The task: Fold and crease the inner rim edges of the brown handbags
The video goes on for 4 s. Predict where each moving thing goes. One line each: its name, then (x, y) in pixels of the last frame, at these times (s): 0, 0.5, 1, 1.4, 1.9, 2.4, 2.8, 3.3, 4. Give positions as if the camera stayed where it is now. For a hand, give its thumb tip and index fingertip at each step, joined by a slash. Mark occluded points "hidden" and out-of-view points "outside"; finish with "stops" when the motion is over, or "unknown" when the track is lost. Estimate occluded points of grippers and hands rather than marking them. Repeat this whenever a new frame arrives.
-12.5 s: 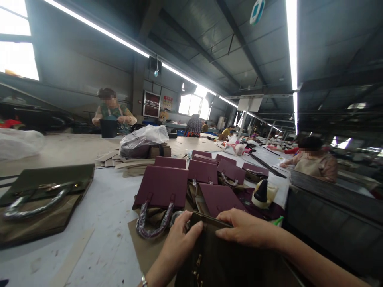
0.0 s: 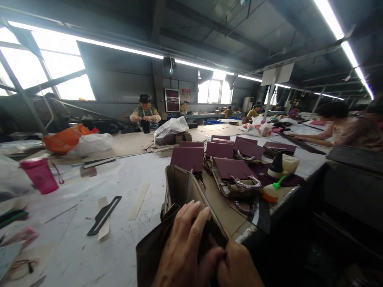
olive-brown handbag with green flap: (183, 227) (198, 222) (204, 205) (201, 200) (196, 197) (197, 195) (201, 202) (182, 215) (183, 219)
left hand: (207, 242)/(206, 212) (196, 211)/(199, 221) (202, 211)/(206, 222) (200, 210)/(207, 219) (197, 217)/(206, 220) (196, 212)/(204, 218) (196, 205)/(201, 214) (170, 232)/(182, 220) (182, 198)/(178, 208)
right hand: (210, 236)/(205, 237) (215, 232)/(209, 242) (232, 204)/(221, 212) (222, 199)/(224, 208) (209, 205)/(210, 204) (211, 180)/(208, 176) (216, 211)/(212, 222) (213, 218)/(211, 231) (212, 223)/(211, 235)

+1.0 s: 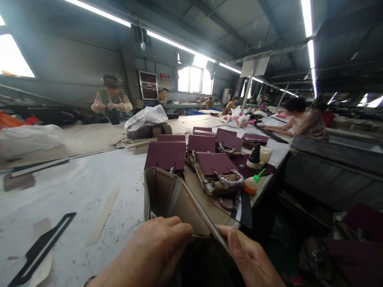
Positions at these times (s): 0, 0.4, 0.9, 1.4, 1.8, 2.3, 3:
olive-brown handbag with green flap: (187, 227) (182, 220) (175, 217) (176, 216) (183, 223) (155, 249) (155, 261)
left hand: (184, 239)/(189, 251) (180, 241)/(190, 249) (177, 251)/(189, 250) (175, 244)/(187, 248) (174, 230)/(182, 242) (135, 284)/(155, 257) (152, 230)/(147, 245)
right hand: (223, 226)/(208, 232) (210, 217)/(212, 228) (193, 229)/(194, 229) (195, 194)/(191, 186) (202, 234)/(197, 249) (198, 247)/(197, 262) (198, 254)/(196, 268)

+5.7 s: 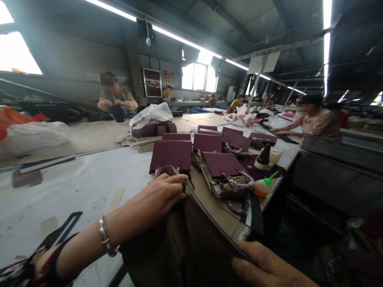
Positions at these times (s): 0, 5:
olive-brown handbag with green flap: (186, 239) (179, 217)
left hand: (185, 194)/(183, 204) (186, 184)/(185, 191)
right hand: (231, 259)/(218, 252) (196, 204)/(206, 220)

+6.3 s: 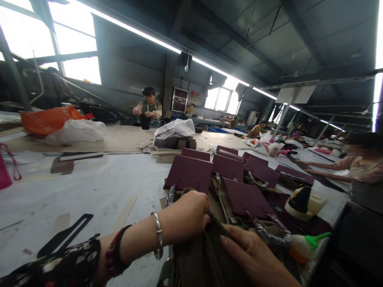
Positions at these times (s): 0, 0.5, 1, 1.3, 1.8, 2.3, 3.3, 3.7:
olive-brown handbag with green flap: (200, 251) (197, 250) (198, 250) (198, 250) (197, 247) (200, 236) outside outside
left hand: (206, 218)/(203, 225) (204, 220)/(203, 229) (203, 219)/(200, 226) (204, 218)/(198, 225) (202, 215)/(197, 222) (195, 216)/(194, 222) outside/(202, 268) outside/(239, 259)
right hand: (221, 239)/(207, 233) (218, 237)/(207, 233) (217, 236)/(205, 234) (217, 235)/(205, 235) (211, 228)/(214, 246) (210, 227)/(225, 242) (239, 233)/(241, 259) outside

